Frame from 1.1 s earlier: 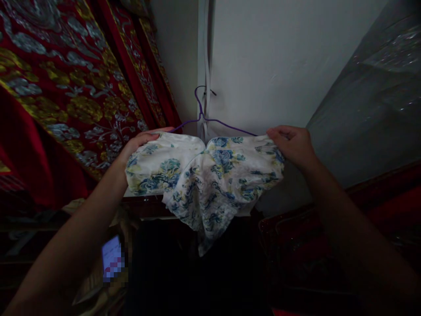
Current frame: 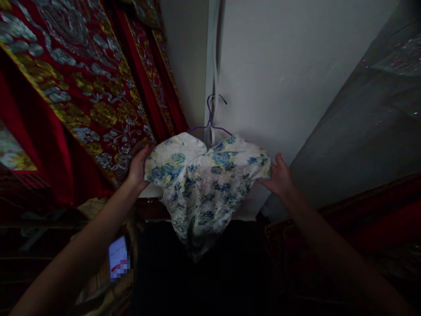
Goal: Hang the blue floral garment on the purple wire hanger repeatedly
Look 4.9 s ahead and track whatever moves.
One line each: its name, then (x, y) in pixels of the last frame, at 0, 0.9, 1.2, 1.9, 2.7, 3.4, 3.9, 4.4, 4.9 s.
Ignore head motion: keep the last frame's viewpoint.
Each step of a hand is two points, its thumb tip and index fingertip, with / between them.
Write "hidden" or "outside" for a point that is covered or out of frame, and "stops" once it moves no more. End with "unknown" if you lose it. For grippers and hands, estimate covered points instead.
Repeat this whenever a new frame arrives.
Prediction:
blue floral garment: (205, 184) (142, 253) (184, 201) (200, 189) (197, 186) (205, 186) (209, 184) (214, 185) (200, 184)
purple wire hanger: (210, 130) (169, 169) (207, 159) (211, 141) stops
left hand: (152, 143)/(163, 147) (189, 137)/(207, 163) (185, 176)/(185, 174) (177, 209)/(174, 203) (190, 216)/(193, 212) (202, 232)/(206, 221) (212, 228)/(212, 232) (218, 154)/(223, 149) unknown
right hand: (267, 148)/(254, 157) (201, 196)/(206, 163) (231, 183)/(240, 161) (236, 185)/(243, 167) (208, 219)/(206, 225) (202, 227)/(200, 239) (227, 150)/(221, 156) (226, 156)/(220, 166) (215, 208)/(213, 221)

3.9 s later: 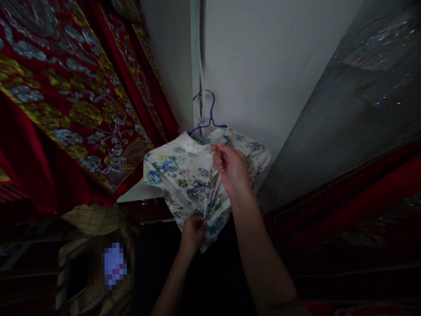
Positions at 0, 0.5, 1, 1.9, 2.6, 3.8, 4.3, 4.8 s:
blue floral garment: (203, 180) (206, 180) (194, 181) (208, 207) (215, 213) (204, 201) (213, 184) (212, 183)
purple wire hanger: (209, 130) (209, 130) (209, 130) (209, 130) (209, 130) (222, 143) (207, 131) (208, 128)
left hand: (208, 223)/(208, 227) (208, 150)/(213, 144) unknown
right hand: (217, 145)/(212, 152) (216, 150)/(211, 161) (210, 203)/(208, 215) (231, 197)/(211, 205) (218, 191)/(219, 188) (229, 181)/(219, 176) (261, 150)/(258, 152) (267, 143)/(249, 146)

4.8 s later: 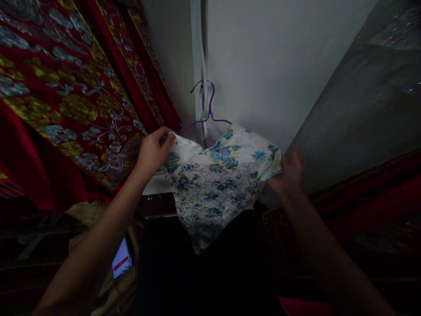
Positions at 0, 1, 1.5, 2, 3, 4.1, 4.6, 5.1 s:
blue floral garment: (214, 183) (212, 231) (166, 248) (191, 174) (190, 176) (201, 177) (196, 175) (201, 175)
purple wire hanger: (209, 125) (191, 145) (162, 196) (191, 105) (202, 122) stops
left hand: (172, 136)/(174, 137) (206, 138)/(196, 146) (188, 198)/(179, 208) unknown
right hand: (274, 140)/(254, 143) (284, 308)/(226, 234) (223, 171)/(223, 174) (253, 102)/(247, 111) (202, 204)/(199, 218) (199, 212)/(199, 225) (214, 132)/(212, 142) (207, 154)/(210, 161)

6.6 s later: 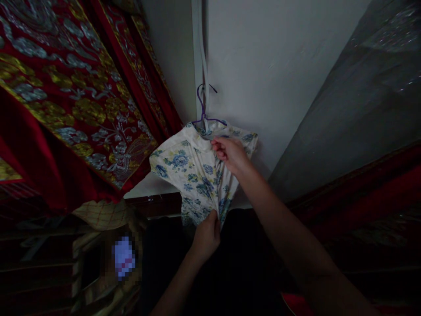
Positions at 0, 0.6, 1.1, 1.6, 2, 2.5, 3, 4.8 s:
blue floral garment: (203, 176) (211, 179) (204, 176) (215, 209) (207, 210) (207, 196) (203, 193) (210, 177)
left hand: (216, 222)/(219, 222) (213, 129)/(211, 134) (158, 190)/(162, 189) (194, 197)/(199, 202) (197, 187)/(197, 172) (188, 201)/(187, 204) (165, 187)/(163, 188) (170, 136)/(171, 135)
right hand: (212, 139)/(213, 145) (213, 139)/(215, 149) (204, 194)/(204, 204) (231, 192)/(229, 202) (201, 216)/(194, 200) (213, 152)/(209, 151) (225, 157)/(227, 161) (260, 130)/(242, 135)

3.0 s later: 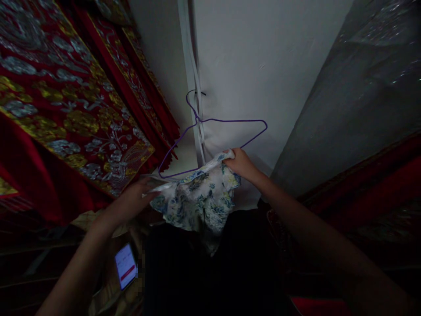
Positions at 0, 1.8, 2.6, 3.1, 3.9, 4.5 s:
blue floral garment: (201, 197) (207, 181) (186, 241) (205, 184) (193, 182) (196, 178)
purple wire hanger: (205, 140) (196, 127) (169, 176) (220, 133) (203, 132) (203, 125)
left hand: (162, 193)/(161, 194) (166, 141)/(166, 140) (178, 145)/(193, 162) (177, 166)/(186, 168) (195, 209)/(187, 198) (210, 216)/(207, 209)
right hand: (222, 160)/(224, 163) (254, 131)/(237, 137) (202, 190)/(199, 160) (232, 162)/(245, 134) (223, 186)/(222, 182) (216, 206)/(213, 205)

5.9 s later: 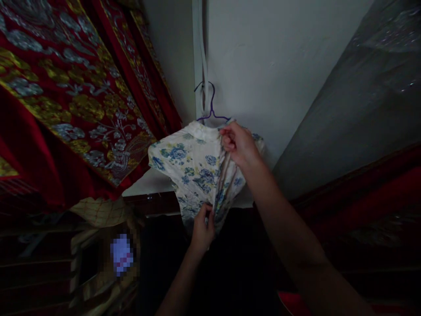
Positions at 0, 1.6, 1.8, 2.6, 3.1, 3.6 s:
blue floral garment: (201, 171) (201, 177) (192, 176) (212, 189) (218, 227) (209, 194)
left hand: (213, 211)/(215, 215) (197, 129)/(198, 132) (135, 133)/(141, 135) (174, 192)/(176, 191) (214, 197)/(219, 200) (191, 209)/(193, 204)
right hand: (222, 129)/(221, 136) (207, 157)/(210, 165) (209, 184)/(211, 192) (221, 199)/(220, 210) (220, 198)/(201, 204) (212, 148)/(205, 144)

